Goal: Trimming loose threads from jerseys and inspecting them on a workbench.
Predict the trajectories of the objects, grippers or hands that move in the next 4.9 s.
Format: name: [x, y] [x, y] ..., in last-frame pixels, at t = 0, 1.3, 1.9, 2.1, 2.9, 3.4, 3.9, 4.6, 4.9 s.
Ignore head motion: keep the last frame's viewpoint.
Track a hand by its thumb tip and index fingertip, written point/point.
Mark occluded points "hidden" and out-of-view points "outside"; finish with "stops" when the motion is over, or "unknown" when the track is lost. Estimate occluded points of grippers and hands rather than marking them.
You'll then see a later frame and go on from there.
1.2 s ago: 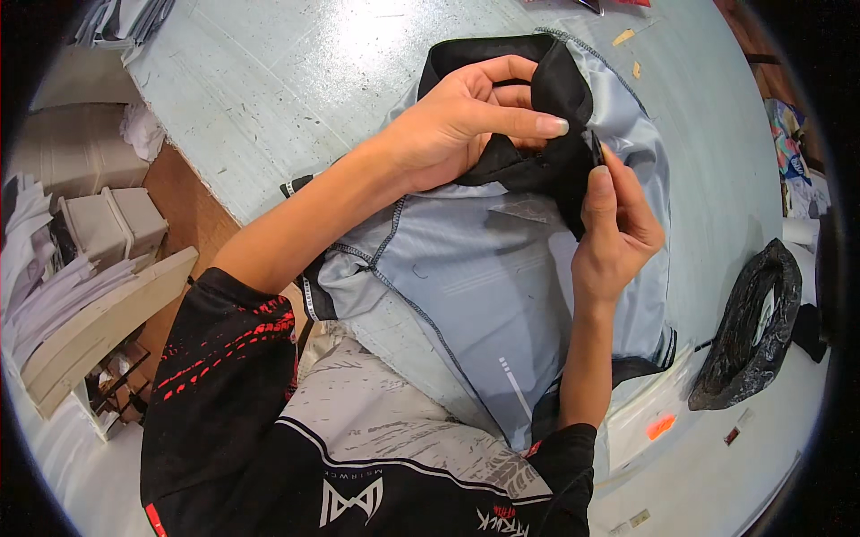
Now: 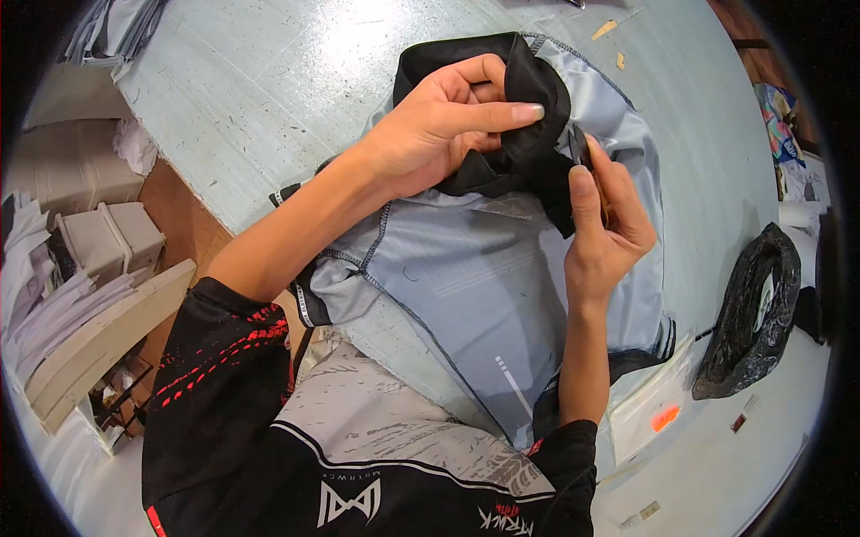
grey jersey with black collar and trim: [484, 246] [481, 245] [485, 243] [493, 242] [522, 244] [567, 247] [639, 315] [644, 357] [615, 409]
yellow-handled thread snips: [582, 154] [571, 150] [593, 149] [605, 151] [544, 202] [471, 288] [429, 447] [739, 461] [703, 411]
left hand: [520, 112]/[536, 84] [529, 123]/[515, 98] [524, 119]/[503, 99] [522, 117]/[514, 90] [503, 138]/[512, 126] [483, 205]/[501, 116] unknown
right hand: [566, 169]/[589, 139] [556, 168]/[576, 138] [588, 167]/[588, 138] [602, 169]/[601, 138] [522, 202]/[536, 171] [487, 273]/[482, 254] [464, 423]/[456, 421] [737, 444]/[775, 440] [700, 400]/[712, 399]

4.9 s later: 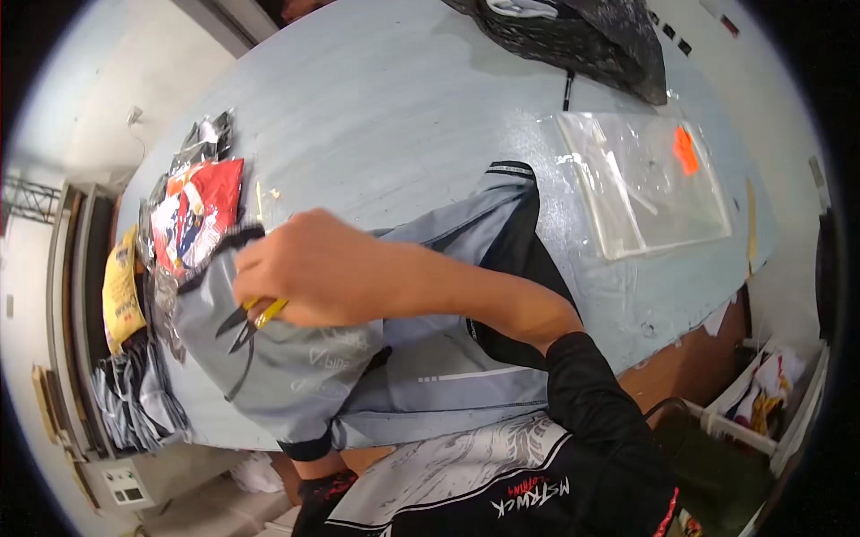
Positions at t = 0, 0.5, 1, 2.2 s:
grey jersey with black collar and trim: [376, 336] [310, 331] [287, 316] [310, 298]
yellow-handled thread snips: [258, 315] [284, 197] [307, 139] [287, 232]
left hand: [339, 356]/[319, 323] [238, 301]/[208, 270] [241, 249]/[220, 206] [296, 291]/[256, 261]
right hand: [273, 304]/[263, 298] [253, 227]/[258, 216] [263, 188]/[289, 181] [305, 274]/[258, 193]

